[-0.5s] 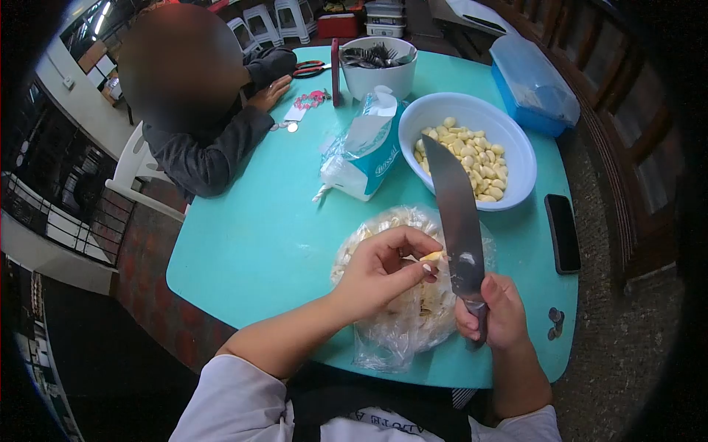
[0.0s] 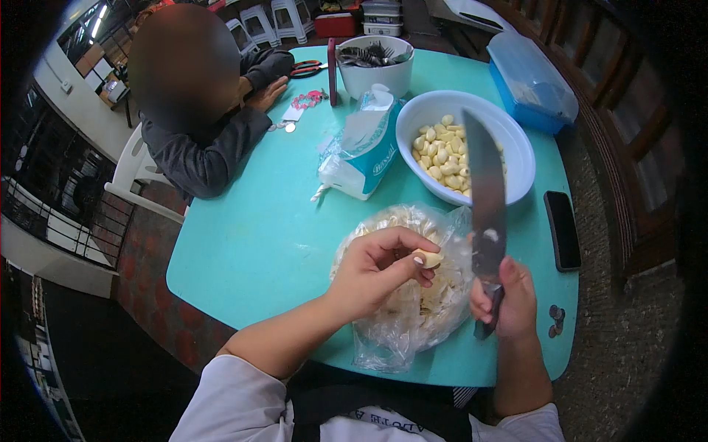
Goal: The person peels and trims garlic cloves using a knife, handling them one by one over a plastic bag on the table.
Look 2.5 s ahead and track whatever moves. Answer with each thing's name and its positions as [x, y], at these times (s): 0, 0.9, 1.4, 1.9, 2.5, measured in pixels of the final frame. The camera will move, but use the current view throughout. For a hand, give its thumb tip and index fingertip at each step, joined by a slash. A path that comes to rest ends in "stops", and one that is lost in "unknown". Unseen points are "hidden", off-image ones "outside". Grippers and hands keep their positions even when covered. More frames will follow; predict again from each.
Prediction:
large kitchen knife: [487, 219] [432, 236] [433, 234] [440, 234] [398, 278]
garlic clove: [428, 259] [422, 242] [423, 245] [429, 251] [435, 265]
left hand: [420, 261]/[432, 251] [414, 241]/[416, 232] [416, 245]/[420, 235] [427, 259]/[426, 241] [433, 275]/[422, 260]
right hand: [511, 254]/[472, 268] [459, 295]/[469, 272] [461, 293]/[463, 265] [459, 303]/[477, 263] [433, 317]/[449, 255]

